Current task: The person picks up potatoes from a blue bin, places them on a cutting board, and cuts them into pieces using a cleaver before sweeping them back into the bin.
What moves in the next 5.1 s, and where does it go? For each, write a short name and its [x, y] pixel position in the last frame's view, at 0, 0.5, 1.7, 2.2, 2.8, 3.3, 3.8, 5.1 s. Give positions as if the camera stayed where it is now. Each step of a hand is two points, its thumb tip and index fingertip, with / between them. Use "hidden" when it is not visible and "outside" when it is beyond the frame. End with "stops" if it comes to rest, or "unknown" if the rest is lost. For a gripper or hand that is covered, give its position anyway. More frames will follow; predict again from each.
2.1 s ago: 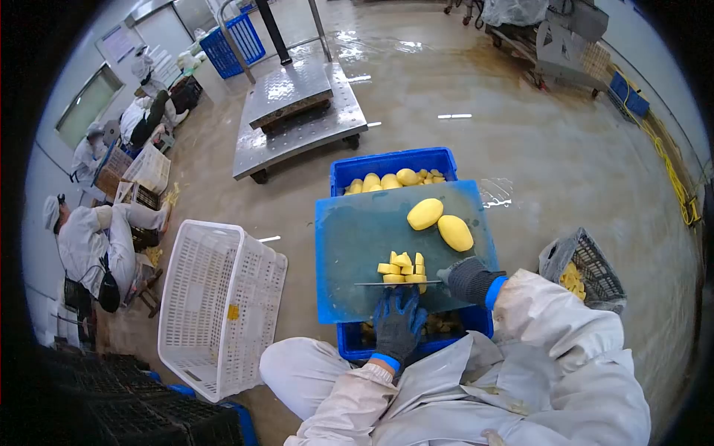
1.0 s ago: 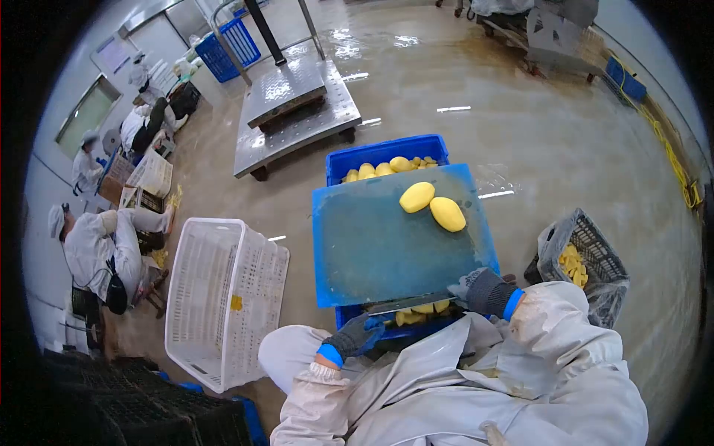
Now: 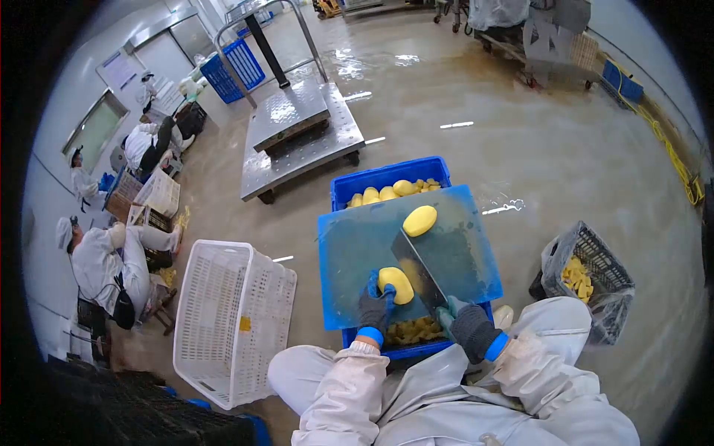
steel cleaver: [419, 273] [405, 283] [451, 255] [469, 250] [429, 271] [401, 275] [407, 265] [455, 252]
peeled potato: [395, 285] [396, 284] [393, 271] [397, 285] [397, 285] [396, 285] [396, 280] [404, 279]
left hand: [391, 286]/[376, 274] [393, 286]/[377, 272] [414, 260]/[393, 236] [466, 378]/[477, 366] [420, 341]/[418, 333] [392, 284]/[385, 271] [405, 284]/[386, 265] [380, 276]/[373, 260]
right hand: [439, 312]/[447, 308] [430, 321]/[441, 314] [462, 297]/[461, 296] [480, 284]/[481, 288] [443, 311]/[449, 302] [418, 315]/[429, 308] [423, 307]/[427, 298] [464, 294]/[467, 294]

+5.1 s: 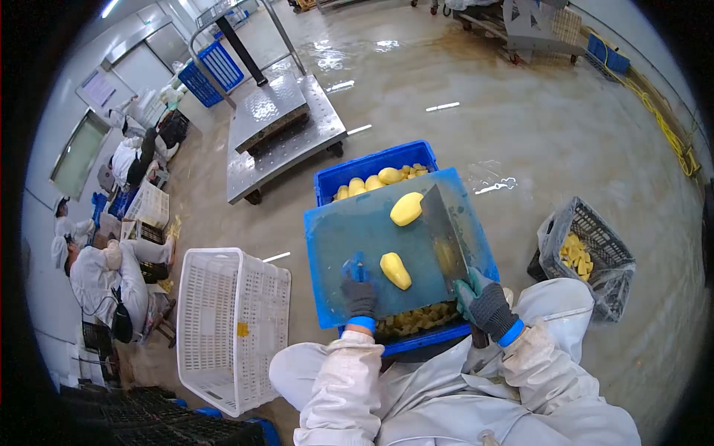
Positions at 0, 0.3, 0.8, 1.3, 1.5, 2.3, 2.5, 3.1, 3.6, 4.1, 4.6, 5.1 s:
steel cleaver: [445, 240] [413, 260] [383, 281] [381, 264] [399, 241] [378, 263] [375, 258] [380, 270] [390, 278] [379, 282] [435, 258] [423, 281]
peeled potato: [395, 271] [385, 276] [388, 277] [387, 281] [387, 277] [384, 269] [383, 267] [383, 271] [386, 273] [389, 273] [389, 273] [404, 296]
left hand: [370, 270]/[362, 254] [367, 280]/[361, 265] [371, 288]/[362, 275] [376, 291]/[362, 275] [390, 295]/[366, 275] [416, 302]/[403, 278] [416, 301]/[403, 276] [415, 303]/[402, 279] [417, 309]/[402, 286] [399, 320]/[393, 303] [358, 264]/[349, 242] [385, 302]/[380, 285]
right hand: [458, 284]/[461, 283] [432, 302]/[433, 293] [398, 320]/[408, 312] [406, 311]/[406, 296] [438, 278]/[431, 262] [424, 254]/[423, 245] [420, 250]/[420, 242] [427, 261]/[426, 255] [434, 269]/[436, 260] [428, 275]/[429, 265] [475, 270]/[472, 262] [466, 291]/[466, 282]

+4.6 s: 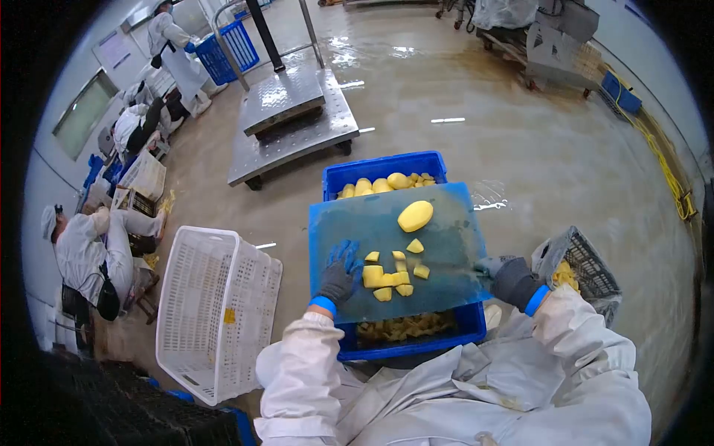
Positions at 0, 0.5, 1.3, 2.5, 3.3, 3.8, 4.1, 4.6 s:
steel cleaver: [441, 268] [424, 288] [484, 226] [401, 279] [384, 263] [450, 263] [458, 261] [420, 278]
peeled potato: [394, 275] [402, 301] hidden hidden hidden hidden hidden hidden
peeled potato: [415, 216] [415, 216] [419, 213] [388, 280] [391, 280] [396, 278] [397, 276] [393, 291]
left hand: [362, 264]/[355, 241] [384, 305]/[380, 288] [420, 226]/[417, 200] [385, 282]/[372, 265] [390, 287]/[374, 268] [365, 277]/[352, 256] [410, 276]/[391, 255] [389, 297]/[379, 285]
right hand: [478, 284]/[476, 276] [465, 303]/[465, 294] [489, 266]/[487, 266] [422, 323]/[431, 316] [399, 311]/[409, 303] [459, 314]/[462, 305] [462, 309]/[461, 303] [433, 324]/[436, 318]

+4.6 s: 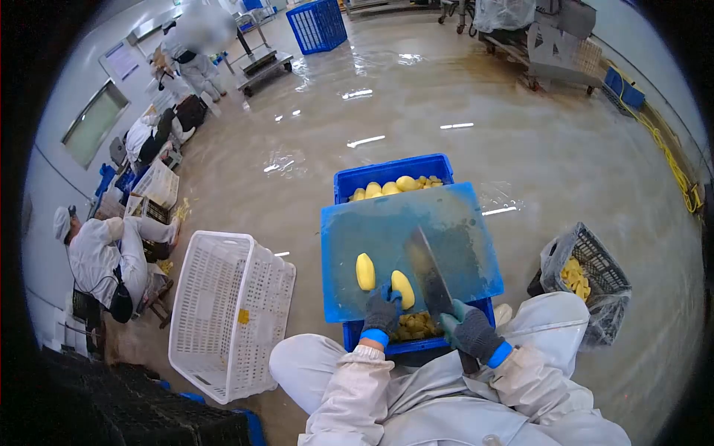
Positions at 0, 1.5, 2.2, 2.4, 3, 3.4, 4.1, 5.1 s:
steel cleaver: [428, 273] [416, 277] [447, 247] [444, 251] [437, 251] [424, 263] [398, 279] [401, 251]
left hand: [399, 295]/[390, 283] [396, 302]/[386, 280] [400, 295]/[393, 278] [395, 287]/[388, 270] [350, 275]/[362, 256] [394, 288]/[382, 265] [387, 292]/[381, 282] [394, 302]/[382, 284]
right hand: [441, 318]/[444, 312] [427, 315]/[428, 308] [449, 297]/[452, 272] [449, 298]/[450, 275] [441, 299]/[441, 282] [435, 310]/[436, 286] [404, 324]/[409, 307] [440, 266]/[436, 254]

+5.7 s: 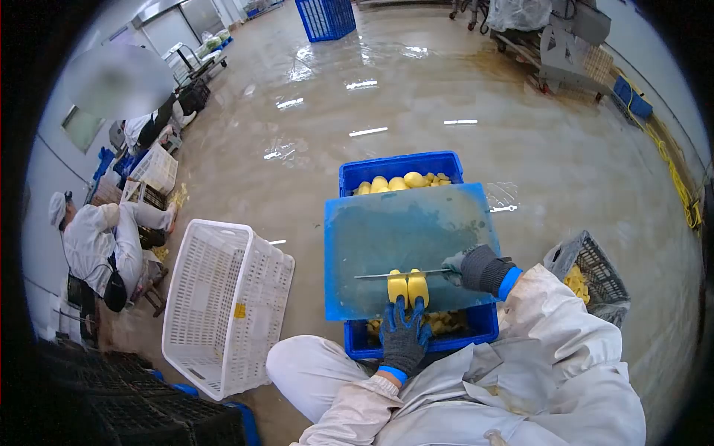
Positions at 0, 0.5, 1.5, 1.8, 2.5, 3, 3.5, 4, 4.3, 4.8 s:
steel cleaver: [404, 274] [392, 275] [406, 296] [398, 297] [418, 267] [440, 313] [458, 279] [459, 287] [484, 250] [477, 244]
blue cutting board: [411, 250] [411, 250] [411, 250] [411, 250] [411, 250] [411, 250] [413, 252] [416, 253] [416, 256] [418, 266]
left hand: [428, 327]/[421, 299] [427, 328]/[421, 300] [429, 333]/[419, 304] [428, 334]/[418, 304] [394, 281]/[388, 261] [404, 340]/[405, 329] [409, 314]/[414, 309] [387, 305]/[396, 295] [382, 306]/[391, 298] [398, 317]/[400, 308]
right hand: [451, 279]/[452, 270] [438, 281]/[438, 273] [457, 299]/[457, 290] [443, 303]/[443, 296] [456, 280]/[458, 271] [482, 315]/[483, 309] [491, 300]/[494, 295] [490, 309]/[491, 299] [505, 290]/[507, 283] [498, 285]/[506, 285]

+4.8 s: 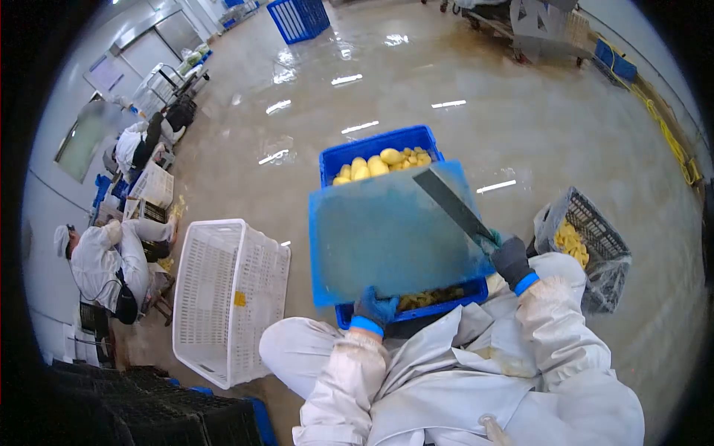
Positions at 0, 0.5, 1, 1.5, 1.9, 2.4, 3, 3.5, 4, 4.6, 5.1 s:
steel cleaver: [452, 205] [478, 183] [493, 183] [483, 179] [478, 179] [471, 184] [466, 188] [462, 190] [456, 203] [469, 196] [487, 183]
blue cutting board: [399, 234] [394, 195] stops
small potato chunk: hidden hidden hidden [397, 276] [397, 256] [394, 266] [387, 257] [387, 257] [429, 221] hidden hidden
left hand: [386, 287]/[388, 278] [381, 277]/[383, 270] [405, 284]/[404, 274] [394, 278]/[401, 270] [403, 261]/[388, 233] [410, 271]/[382, 226] [373, 254]/[387, 234] [392, 259]/[371, 228] [448, 227]/[416, 182] [361, 191]/[363, 176] [364, 291]/[365, 281]
right hand: [478, 243]/[489, 243] [487, 226]/[486, 227] [489, 216]/[489, 222] [485, 214]/[483, 221] [483, 220]/[481, 225] [483, 227]/[479, 228] [481, 232]/[479, 232] [478, 234]/[476, 234] [472, 239]/[474, 236] [484, 236]/[484, 236] [491, 219]/[488, 222]

